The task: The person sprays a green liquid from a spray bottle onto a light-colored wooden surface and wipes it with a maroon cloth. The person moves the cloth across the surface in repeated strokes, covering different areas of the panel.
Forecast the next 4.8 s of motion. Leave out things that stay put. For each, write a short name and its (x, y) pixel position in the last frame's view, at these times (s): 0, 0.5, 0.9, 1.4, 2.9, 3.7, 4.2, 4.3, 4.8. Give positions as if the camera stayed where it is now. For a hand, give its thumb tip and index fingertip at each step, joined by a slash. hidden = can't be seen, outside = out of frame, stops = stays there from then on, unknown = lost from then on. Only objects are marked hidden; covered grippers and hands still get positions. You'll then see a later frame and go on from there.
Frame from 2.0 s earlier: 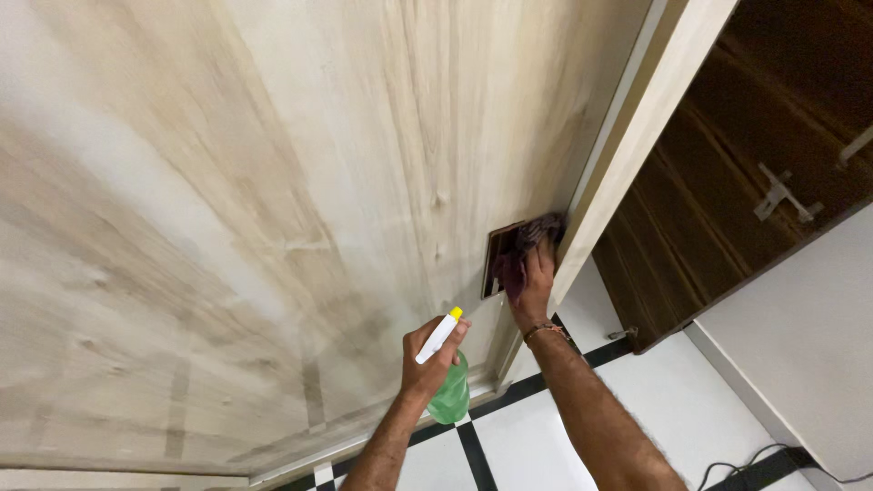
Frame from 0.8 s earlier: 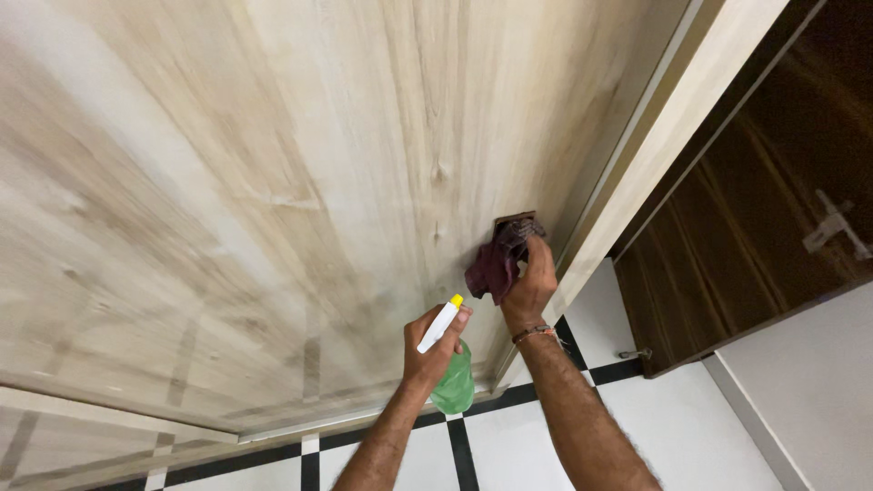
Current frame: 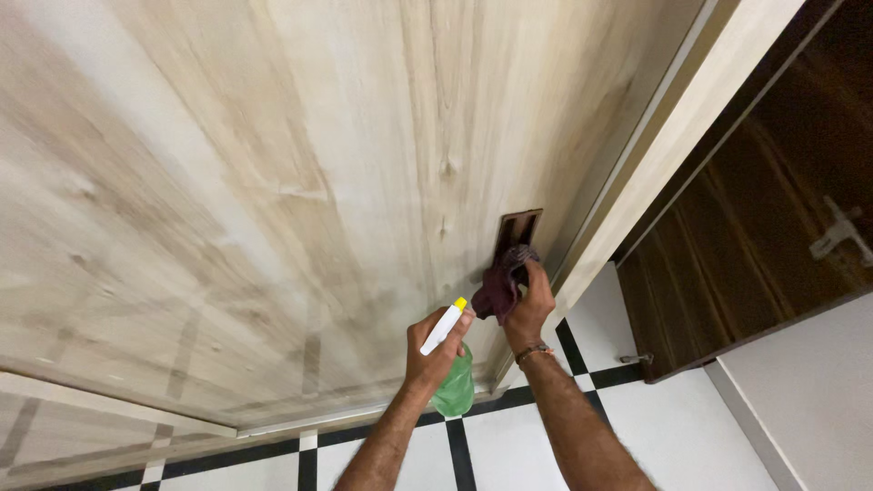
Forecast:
maroon cloth: (502, 282) (500, 265) (496, 287) (493, 304) (507, 272) (511, 281) (507, 280) (507, 280) (536, 269)
right hand: (499, 276)/(526, 256) (494, 264)/(520, 238) (492, 290)/(514, 260) (497, 299)/(503, 276) (500, 263)/(532, 250) (510, 274)/(533, 268) (509, 275)/(529, 267) (509, 271)/(529, 263) (536, 256)/(565, 238)

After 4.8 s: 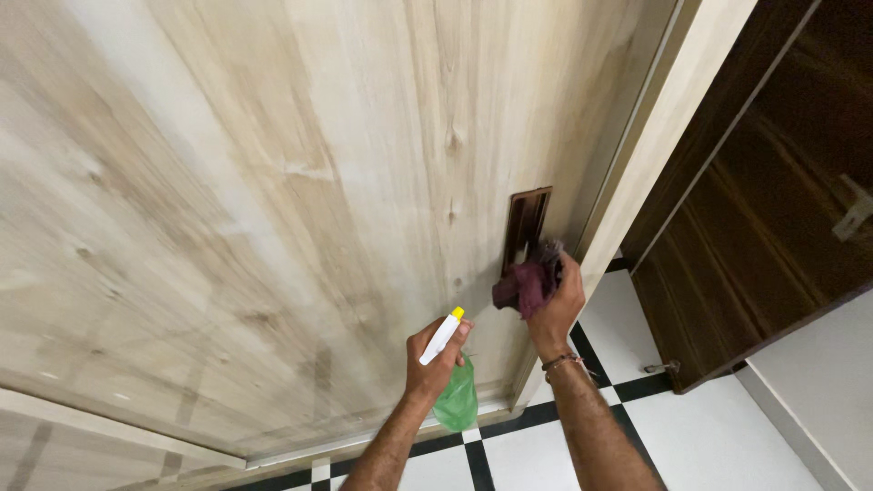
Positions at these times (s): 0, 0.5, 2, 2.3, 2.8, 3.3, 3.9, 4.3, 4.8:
green spray bottle: (453, 381) (446, 378) (428, 375) (427, 376) (417, 363) (410, 359) (396, 361) (367, 365) (354, 375)
maroon cloth: (529, 281) (542, 227) (507, 215) (507, 238) (508, 248) (500, 250) (483, 236) (489, 236) (464, 242)
left hand: (465, 325)/(469, 326) (455, 322)/(461, 324) (443, 321)/(448, 323) (438, 319)/(446, 323) (426, 310)/(432, 312) (418, 307)/(425, 309) (404, 304)/(412, 305) (374, 302)/(386, 304) (365, 316)/(377, 317)
right hand: (528, 268)/(555, 249) (519, 226)/(565, 202) (485, 225)/(496, 191) (478, 242)/(505, 216) (483, 258)/(497, 226) (472, 261)/(487, 232) (449, 244)/(468, 216) (460, 237)/(486, 209) (431, 248)/(449, 220)

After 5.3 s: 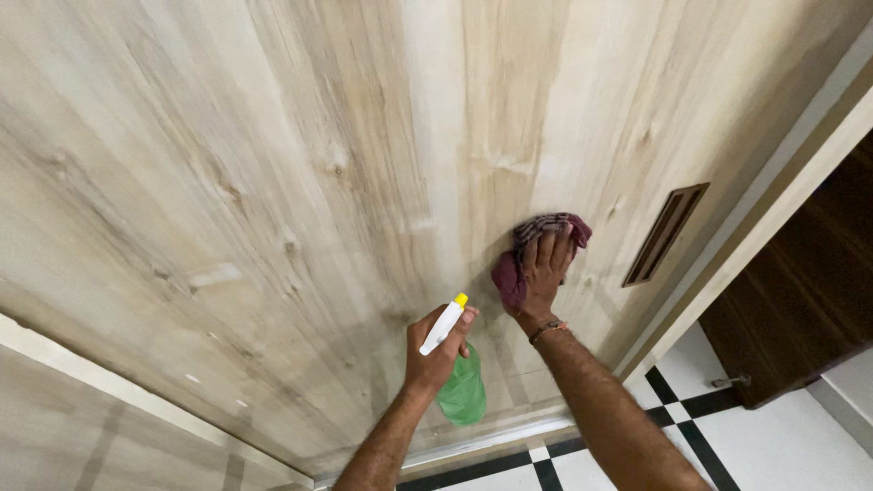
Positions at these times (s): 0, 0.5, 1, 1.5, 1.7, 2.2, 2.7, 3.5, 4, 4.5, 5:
green spray bottle: (458, 371) (428, 383) (398, 389) (384, 391) (371, 389) (361, 393) (366, 395) (331, 399) (341, 403) (328, 409) (314, 409)
maroon cloth: (537, 255) (498, 261) (510, 280) (475, 274) (475, 282) (510, 269) (465, 272) (485, 276) (459, 285) (475, 292) (442, 287)
left hand: (470, 312)/(476, 314) (439, 325)/(442, 325) (399, 333)/(405, 332) (389, 336)/(393, 331) (373, 333)/(380, 327) (370, 340)/(371, 334) (367, 336)/(365, 318) (338, 343)/(325, 316) (348, 346)/(342, 324) (338, 354)/(332, 327) (326, 357)/(327, 345)
right hand: (504, 262)/(534, 232) (466, 269)/(479, 244) (479, 286)/(494, 260) (444, 275)/(460, 248) (447, 292)/(455, 269) (478, 268)/(514, 247) (436, 272)/(454, 247) (456, 275)/(491, 253) (429, 285)/(445, 262) (449, 299)/(457, 281) (412, 288)/(433, 263)

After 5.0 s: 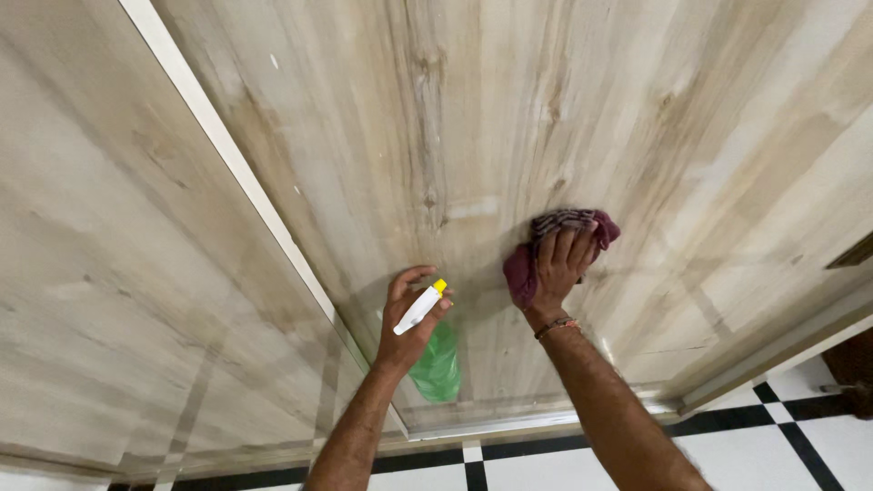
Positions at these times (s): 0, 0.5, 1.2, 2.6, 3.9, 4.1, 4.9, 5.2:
green spray bottle: (432, 351) (429, 355) (429, 347) (417, 354) (424, 360) (423, 364) (414, 377) (413, 378)
maroon cloth: (558, 251) (539, 260) (503, 243) (505, 258) (473, 276) (492, 268) (437, 262) (440, 266)
left hand: (447, 303)/(446, 292) (449, 311)/(451, 301) (449, 308)/(450, 297) (435, 298)/(424, 270) (438, 308)/(431, 273) (439, 316)/(419, 272) (433, 326)/(415, 286) (431, 329)/(399, 278)
right hand: (525, 250)/(551, 226) (515, 267)/(516, 248) (472, 249)/(483, 223) (472, 266)/(492, 237) (452, 290)/(442, 268) (475, 274)/(458, 256) (419, 278)/(400, 257) (425, 279)/(403, 263)

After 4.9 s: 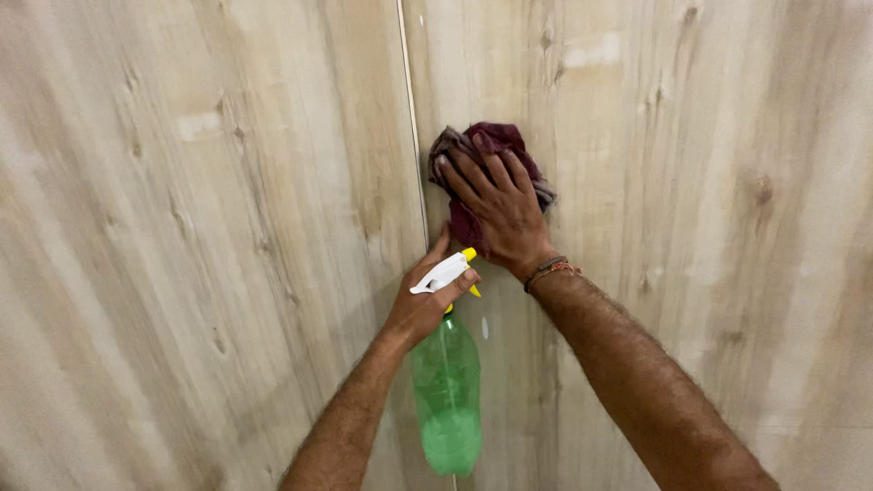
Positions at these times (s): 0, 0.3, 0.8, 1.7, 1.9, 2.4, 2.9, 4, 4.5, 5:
green spray bottle: (446, 372) (444, 373) (442, 373) (438, 381) (432, 383) (425, 394) (429, 391) (469, 393) (483, 393) (460, 403)
maroon cloth: (488, 180) (493, 191) (508, 190) (506, 228) (518, 220) (473, 251) (515, 261) (570, 287) (578, 284) (577, 294)
left hand: (479, 272)/(463, 244) (475, 278)/(444, 230) (474, 285)/(444, 239) (456, 292)/(450, 277) (451, 293)/(450, 280) (437, 304)/(436, 288) (457, 308)/(448, 283) (493, 312)/(484, 285) (503, 309)/(496, 292) (486, 326)/(471, 297)
right hand: (467, 213)/(445, 157) (474, 218)/(448, 171) (487, 216)/(466, 159) (491, 245)/(461, 210) (498, 240)/(483, 188) (444, 272)/(434, 227) (497, 277)/(475, 239) (543, 301)/(539, 258) (565, 300)/(543, 260) (565, 310)/(546, 268)

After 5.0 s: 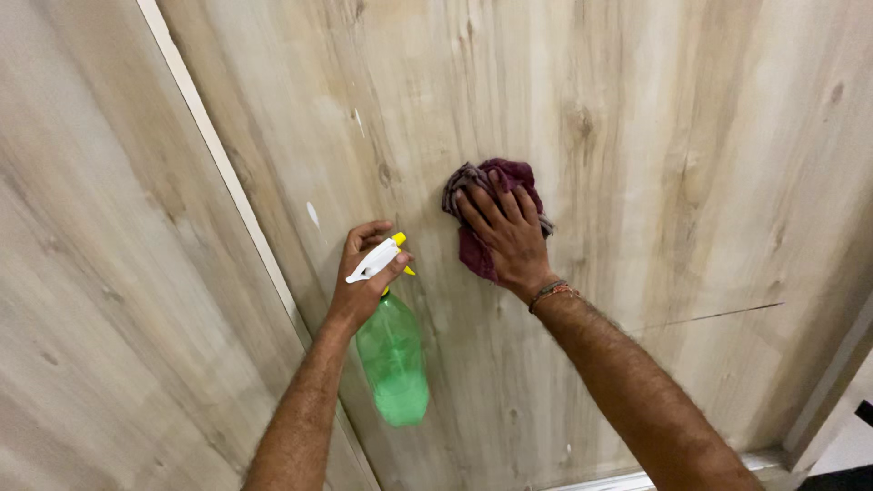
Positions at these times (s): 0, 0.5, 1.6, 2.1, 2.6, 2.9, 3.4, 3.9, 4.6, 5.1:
green spray bottle: (389, 340) (395, 340) (444, 322) (457, 318) (450, 323) (455, 320) (468, 314) (470, 315) (484, 313) (495, 314)
maroon cloth: (494, 213) (517, 201) (563, 183) (566, 178) (587, 176) (610, 172) (602, 171) (612, 191) (624, 183) (632, 181)
left hand: (405, 260)/(387, 230) (409, 258)/(394, 229) (463, 238)/(439, 215) (481, 234)/(463, 214) (482, 245)/(474, 235) (485, 244)/(478, 242) (497, 238)/(490, 235) (502, 238)/(494, 239) (514, 233)/(509, 236) (528, 229)/(520, 224)
right hand: (484, 230)/(460, 190) (502, 214)/(482, 172) (523, 200)/(540, 148) (539, 197)/(540, 148) (551, 191)/(564, 142) (569, 184)/(597, 135) (575, 188)/(581, 138) (572, 208)/(596, 157) (587, 195)/(617, 146) (593, 196)/(628, 144)

